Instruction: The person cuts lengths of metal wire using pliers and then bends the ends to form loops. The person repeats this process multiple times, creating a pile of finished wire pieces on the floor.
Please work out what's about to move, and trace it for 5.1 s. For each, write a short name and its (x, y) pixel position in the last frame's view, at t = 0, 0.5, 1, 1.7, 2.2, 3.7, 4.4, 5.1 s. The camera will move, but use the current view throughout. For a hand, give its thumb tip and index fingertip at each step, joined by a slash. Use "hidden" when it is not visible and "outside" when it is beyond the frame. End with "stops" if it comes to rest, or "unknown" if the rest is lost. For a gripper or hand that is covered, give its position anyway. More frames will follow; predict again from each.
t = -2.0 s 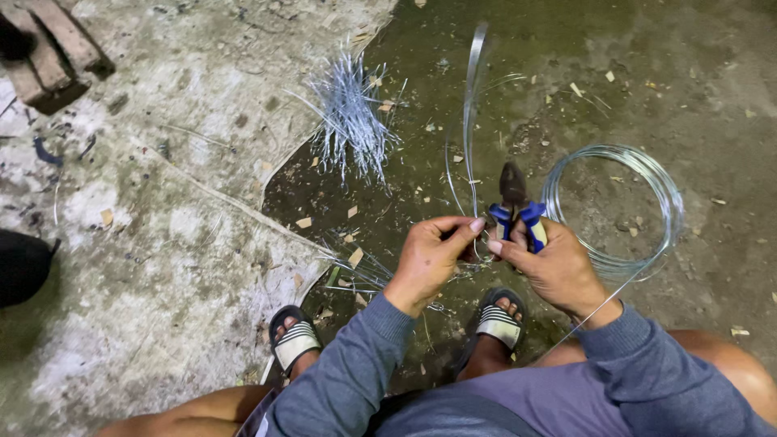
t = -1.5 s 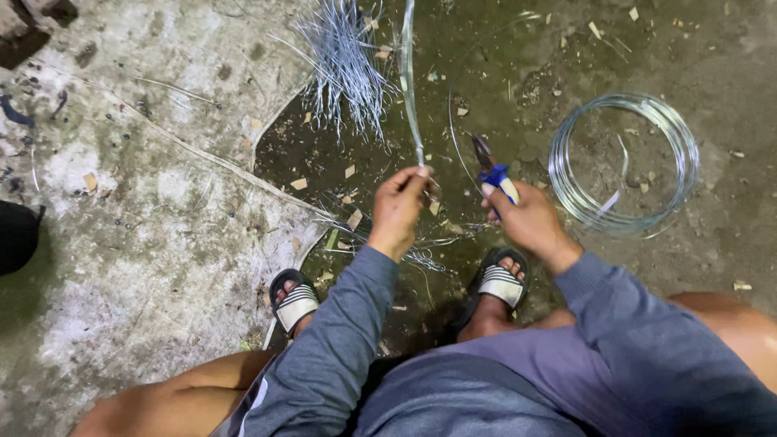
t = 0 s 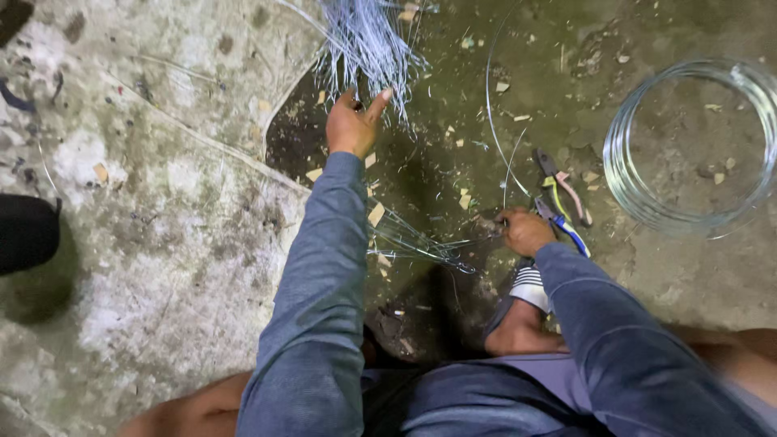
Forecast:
wire strands with looped end: (413, 237) (413, 237) (394, 240) (464, 219) (476, 285) (330, 157) (276, 219) (277, 218)
short piece of wire: (510, 164) (510, 164) (509, 186) (571, 185) (570, 186) (398, 187) (414, 232) (424, 233)
left hand: (388, 90)/(350, 86) (453, 265)/(456, 248) (450, 258)/(454, 252) (462, 244)/(458, 212) (478, 305)/(487, 275) (299, 173)/(302, 119) (34, 202)/(32, 125) (8, 198)/(44, 126)
right hand: (502, 234)/(497, 217) (501, 235)/(495, 232) (507, 185)/(504, 176) (596, 221)/(600, 203) (595, 220)/(585, 198) (414, 196)/(403, 177) (429, 231)/(412, 222) (442, 235)/(427, 226)

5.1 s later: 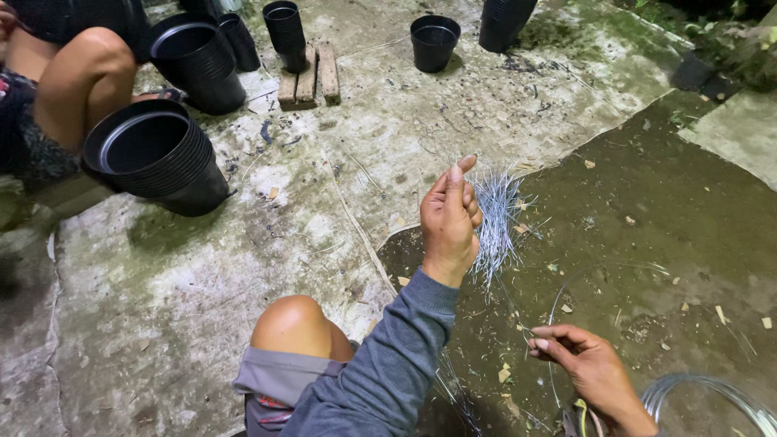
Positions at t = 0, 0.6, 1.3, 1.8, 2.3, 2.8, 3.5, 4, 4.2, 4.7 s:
wire strands with looped end: (480, 255) (476, 251) (479, 256) (477, 247) (483, 240) (564, 265) (526, 296) (567, 327) (570, 323) (573, 330)
short piece of wire: (529, 336) (531, 340) (543, 334) (552, 330) (563, 325) (634, 319) (623, 360) (622, 345) (631, 343) (637, 348)
left hand: (456, 169)/(474, 160) (444, 166)/(466, 164) (444, 171)/(463, 176) (438, 176)/(454, 179) (447, 177)/(465, 177) (610, 339)/(610, 324) (599, 357)/(611, 348) (623, 348)/(627, 339) (627, 347)/(634, 338) (635, 353)/(649, 339)
right hand: (546, 342)/(535, 333) (550, 345)/(537, 334) (551, 349)/(539, 338) (561, 330)/(544, 317) (568, 329)/(560, 328) (641, 329)/(640, 320) (634, 366)/(627, 359) (684, 358)/(666, 332) (677, 368)/(670, 340) (664, 357)/(657, 345)

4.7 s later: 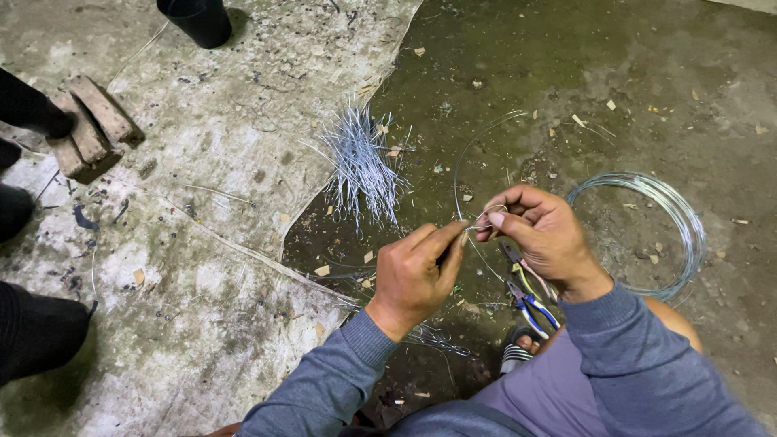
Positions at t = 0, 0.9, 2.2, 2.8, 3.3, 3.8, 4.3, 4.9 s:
wire strands with looped end: (419, 249) (417, 241) (399, 251) (420, 260) (413, 248) (409, 245) (415, 258) (419, 254)
short piece of wire: (470, 228) (462, 227) hidden (478, 258) (464, 233) (464, 235) (473, 255) (474, 243)
left hand: (462, 240)/(463, 222) (456, 235)/(463, 226) (445, 244)/(441, 244) (469, 268)/(470, 261) (454, 241)/(456, 231) (451, 232)/(449, 227) (461, 265)/(462, 259) (452, 247)/(457, 237)
right hand: (497, 217)/(489, 210) (492, 217)/(484, 214) (472, 248)/(463, 237) (485, 245)/(484, 254) (481, 244)/(475, 241) (473, 242)/(477, 234) (483, 254)/(482, 247) (478, 254)/(471, 259)

